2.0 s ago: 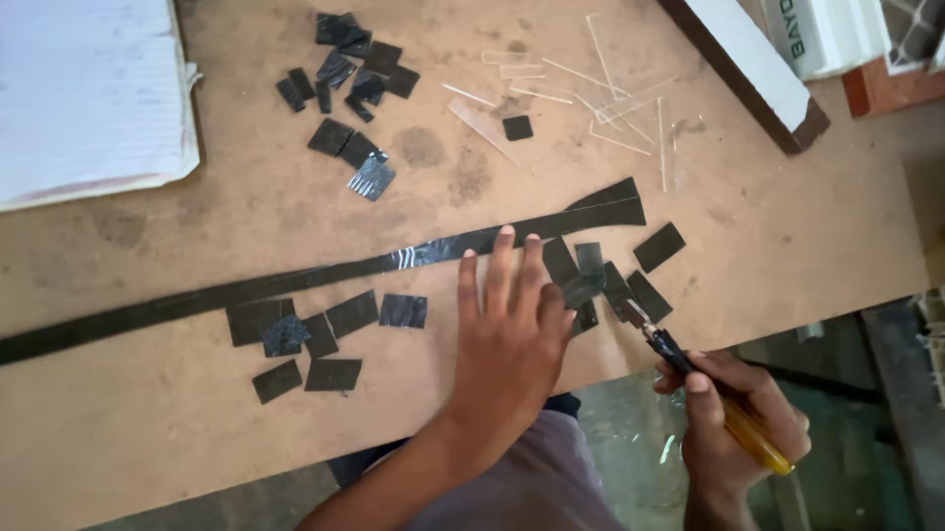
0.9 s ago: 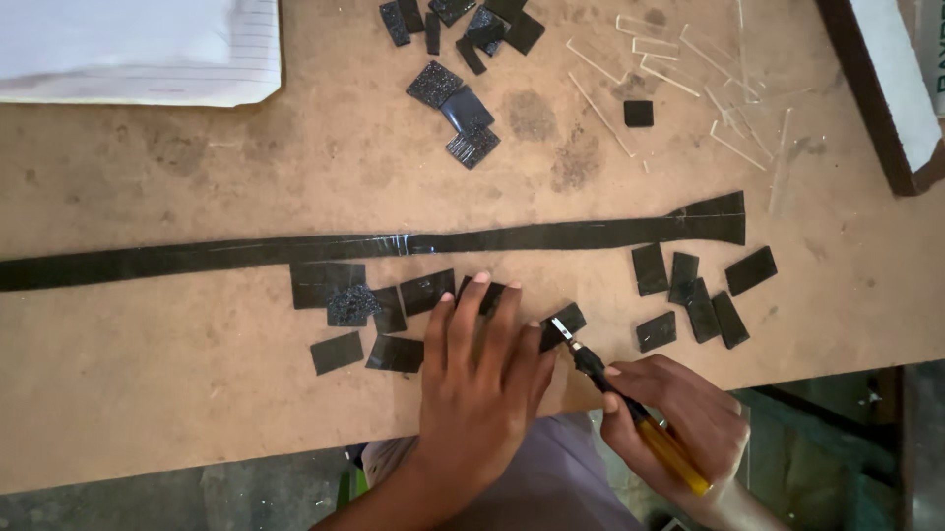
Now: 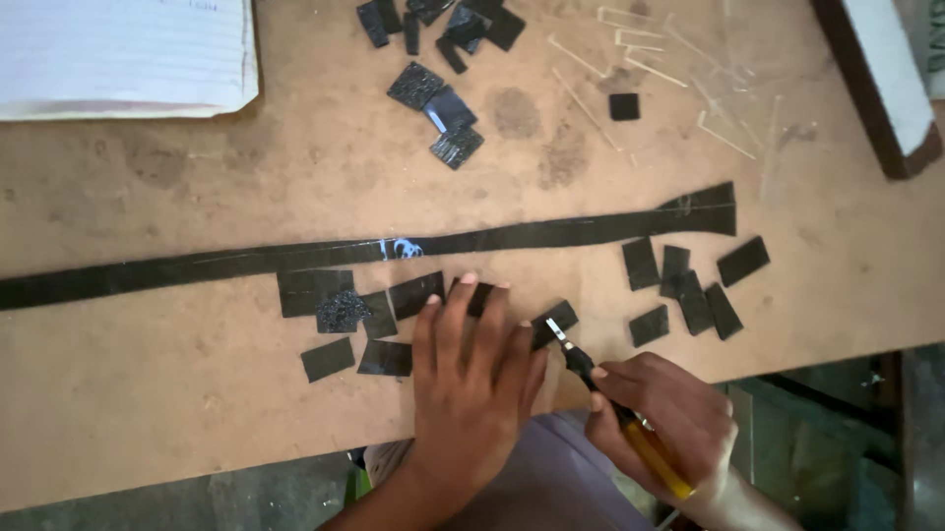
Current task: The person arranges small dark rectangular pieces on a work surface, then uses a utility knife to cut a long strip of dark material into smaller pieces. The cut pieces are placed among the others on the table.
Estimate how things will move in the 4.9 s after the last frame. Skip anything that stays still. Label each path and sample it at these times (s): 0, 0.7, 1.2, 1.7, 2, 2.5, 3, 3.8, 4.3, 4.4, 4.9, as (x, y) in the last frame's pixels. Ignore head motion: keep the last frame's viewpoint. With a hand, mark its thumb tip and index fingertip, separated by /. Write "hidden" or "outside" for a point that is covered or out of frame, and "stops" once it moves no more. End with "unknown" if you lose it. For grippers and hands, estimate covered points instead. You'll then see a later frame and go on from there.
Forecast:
yellow-handled cutter: (619, 410) (753, 425) (738, 410) (732, 404) (732, 406) (730, 418) (748, 423) (707, 415) (676, 390) (674, 387) (667, 389)
small dark rectangular piece: (551, 323) (500, 297) stops
short dark rectangular piece: (648, 326) (658, 326) (661, 326) (660, 323) (661, 321) (659, 323) (590, 303) (533, 275) stops
small dark rectangular piece: (639, 263) (639, 263) (639, 263) (639, 263) (639, 263) (639, 263) (639, 263) (600, 310) stops
left hand: (543, 356)/(518, 328) (662, 361)/(646, 321) (663, 357)/(651, 319) (663, 353)/(652, 313) (661, 348)/(649, 313) (660, 350)/(648, 314) (595, 337)/(584, 297) (610, 341)/(590, 299) (597, 341)/(583, 301) (595, 340)/(581, 299) (593, 337)/(575, 302)
right hand: (597, 388)/(606, 373) (738, 399)/(752, 390) (713, 388)/(729, 379) (710, 381)/(726, 374) (710, 381)/(723, 372) (708, 395)/(721, 384) (728, 405)/(736, 396) (688, 397)/(703, 385) (650, 370)/(665, 355) (648, 368)/(663, 353) (642, 368)/(656, 353)

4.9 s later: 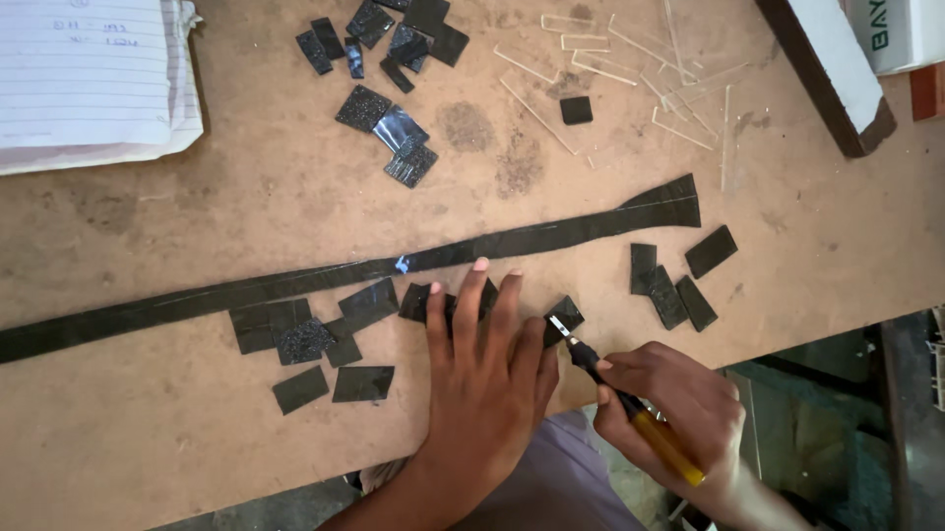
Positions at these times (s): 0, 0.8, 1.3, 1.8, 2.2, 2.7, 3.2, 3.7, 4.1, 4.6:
yellow-handled cutter: (626, 401) (774, 413) (719, 417) (686, 384) (676, 381) (678, 379) (679, 380) (670, 382) (684, 404) (818, 428)
small dark rectangular piece: (560, 320) (519, 332) stops
narrow dark rectangular piece: hidden (681, 275) (618, 313) (612, 310) (608, 303) (609, 300) (611, 301) (612, 299) (620, 304) (567, 291)
long dark rectangular piece: (672, 302) (672, 302) (672, 302) (672, 302) (672, 302) (672, 302) (672, 302) (672, 302) (672, 302) (699, 308)
left hand: (554, 354)/(532, 321) (644, 318)/(682, 259) (600, 341)/(582, 318) (598, 338)/(587, 305) (589, 332)/(583, 301) (589, 334)/(584, 299) (590, 337)/(587, 299) (587, 331)/(584, 294) (588, 336)/(589, 297) (669, 313)/(689, 269)
right hand: (602, 381)/(611, 367) (758, 390)/(758, 378) (699, 396)/(712, 385) (661, 362)/(677, 354) (650, 358)/(664, 349) (651, 357)/(664, 348) (654, 360)/(666, 350) (646, 359)/(656, 344) (665, 389)/(677, 378) (811, 399)/(803, 395)

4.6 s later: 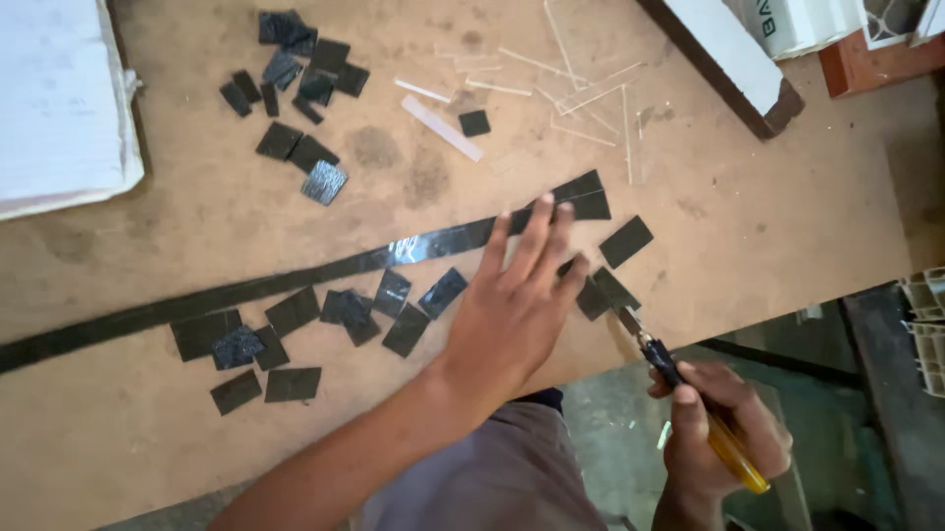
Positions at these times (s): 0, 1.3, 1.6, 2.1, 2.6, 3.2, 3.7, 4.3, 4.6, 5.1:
yellow-handled cutter: (692, 400) (577, 372) (625, 395) (739, 375) (617, 387) (605, 366) (609, 385) (617, 388) (728, 381) (697, 390)
long dark rectangular piece: (589, 292) (523, 303) (522, 305) (499, 277) stops
tapered dark rectangular piece: (617, 292) (617, 292) (617, 292) (624, 289) (545, 315) (538, 309) (539, 307) (526, 307) hidden hidden
wide dark rectangular piece: (626, 240) (626, 240) (626, 240) (626, 240) (626, 240) (626, 240) (626, 240) (626, 240) (626, 240) (579, 311)
left hand: (552, 297)/(568, 255) (501, 336)/(491, 306) (505, 339)/(485, 309) (597, 313)/(594, 276) (537, 343)/(519, 317) (518, 338)/(505, 316) (517, 342)/(501, 320) (506, 339)/(491, 318) (574, 317)/(566, 271) (577, 332)/(562, 296)
right hand: (682, 371)/(684, 370) (554, 358)/(560, 342) (611, 380)/(620, 369) (735, 359)/(727, 354) (596, 363)/(607, 352) (579, 350)/(585, 334) (586, 372)/(591, 357) (603, 380)/(609, 363) (714, 359)/(712, 352) (680, 361)/(685, 351)

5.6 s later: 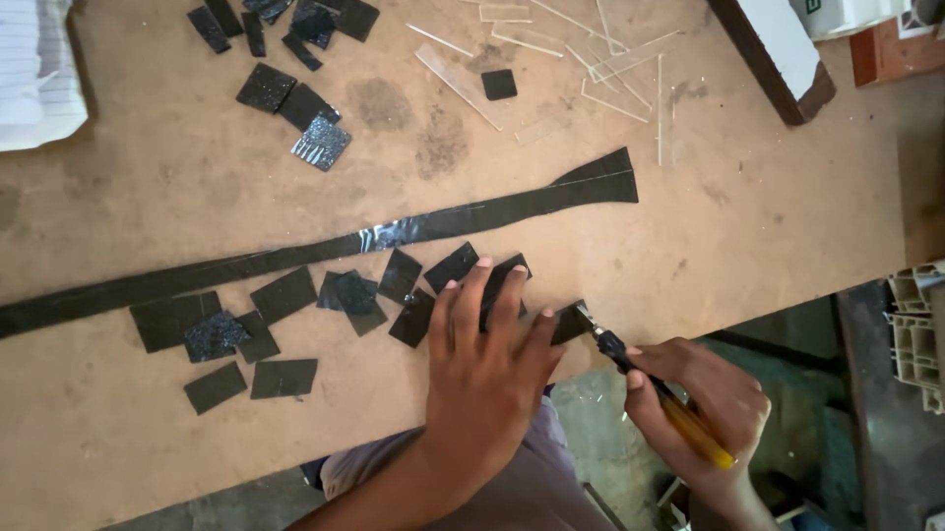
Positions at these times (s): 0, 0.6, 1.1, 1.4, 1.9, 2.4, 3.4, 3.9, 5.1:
yellow-handled cutter: (656, 386) (657, 409) (628, 396) (625, 394) (627, 429) (712, 302) (432, 0) (408, 5) (439, 30)
wide dark rectangular piece: (567, 322) (562, 323) (569, 316) (566, 310) (567, 314) (541, 331) (285, 111) (300, 112) (314, 159)
left hand: (562, 354)/(544, 315) (556, 352)/(539, 310) (551, 342)/(543, 311) (551, 337)/(542, 309) (553, 342)/(539, 305) (527, 348)/(528, 328) (264, 101)/(263, 95) (276, 107)/(275, 98) (293, 157)/(282, 142)
right hand: (634, 365)/(641, 356) (630, 390)/(639, 375) (608, 374)/(614, 364) (602, 373)/(609, 363) (605, 403)/(611, 393) (718, 284)/(689, 282) outside outside/(380, 15) outside/(412, 26)

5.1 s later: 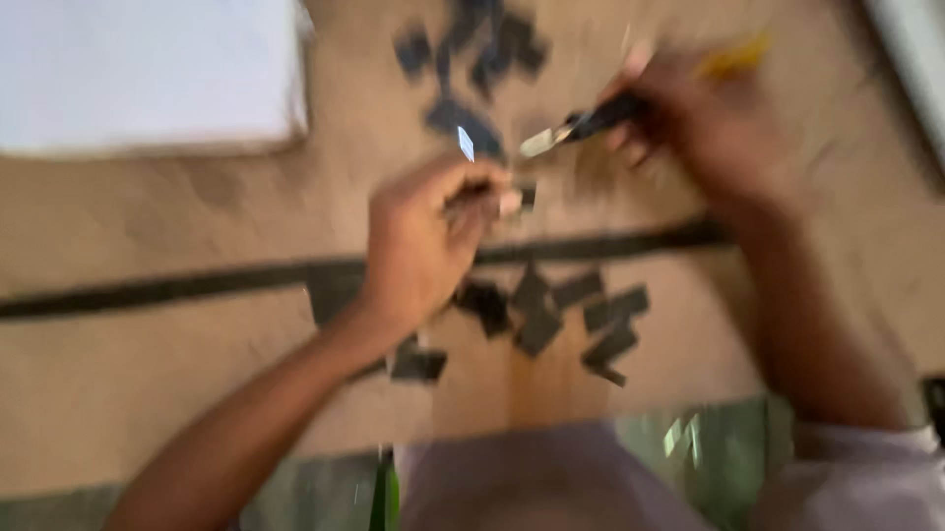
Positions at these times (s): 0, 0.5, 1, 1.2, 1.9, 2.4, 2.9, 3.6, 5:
yellow-handled cutter: (644, 100) (638, 125) (614, 149) (624, 139) (665, 92) (661, 61) (696, 55) (688, 60) (631, 110)
narrow dark rectangular piece: (579, 289) (579, 289) (579, 289) (579, 289) (579, 289) (579, 289) (579, 289) (579, 289) (546, 206)
left hand: (505, 196)/(498, 182) (493, 202)/(493, 160) (504, 210)/(486, 175) (509, 216)/(488, 186) (529, 228)/(520, 193) (598, 448)/(620, 414) (586, 282)/(546, 233) (511, 206)/(508, 232) (507, 212)/(514, 186)
right hand: (641, 52)/(618, 93) (654, 81)/(615, 122) (629, 97)/(596, 140) (635, 93)/(609, 135) (694, 70)/(658, 100) (702, 37)/(660, 61) (724, 22)/(683, 44) (723, 21)/(677, 41) (636, 67)/(609, 103)

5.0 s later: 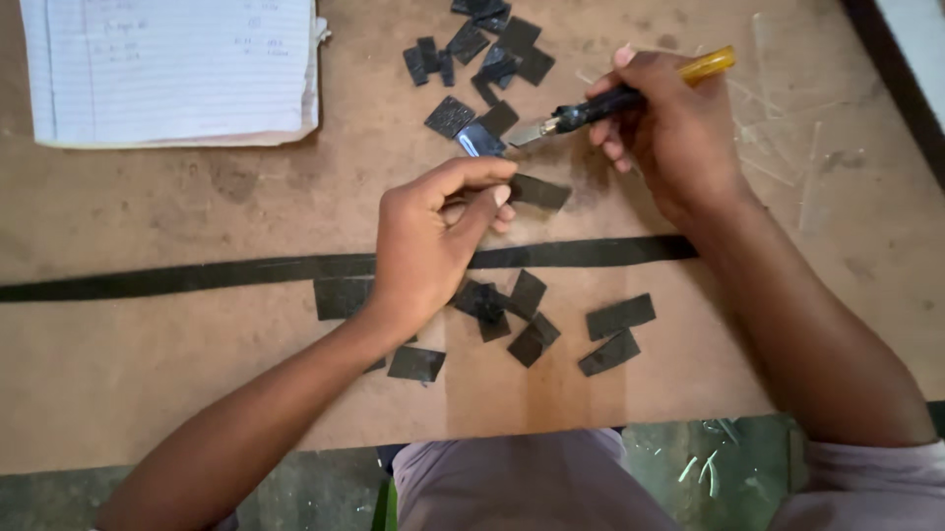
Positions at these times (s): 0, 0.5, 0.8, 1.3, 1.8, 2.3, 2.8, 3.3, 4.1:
yellow-handled cutter: (622, 97) (618, 97) (614, 102) (619, 109) (599, 109) (620, 81) (626, 74) (633, 87) (612, 89)
narrow dark rectangular piece: (539, 192) (523, 202) (530, 203) (523, 172) (500, 172) hidden hidden hidden hidden
long dark rectangular piece: (620, 316) (620, 316) (620, 316) (620, 316) (620, 316) (620, 316) (629, 313) (587, 251) (520, 148)
left hand: (499, 196)/(507, 171) (506, 211)/(514, 176) (515, 204)/(515, 178) (499, 183)/(495, 166) (496, 182)/(488, 153) (567, 326)/(561, 296) (603, 337)/(589, 282) (543, 232)/(537, 217) (489, 164)/(485, 152)
right hand: (626, 54)/(601, 91) (618, 58)/(598, 94) (615, 62)/(595, 97) (610, 67)/(588, 113) (616, 65)/(583, 103) (640, 42)/(605, 75) (655, 32)/(615, 68) (650, 46)/(620, 79) (633, 48)/(594, 86)

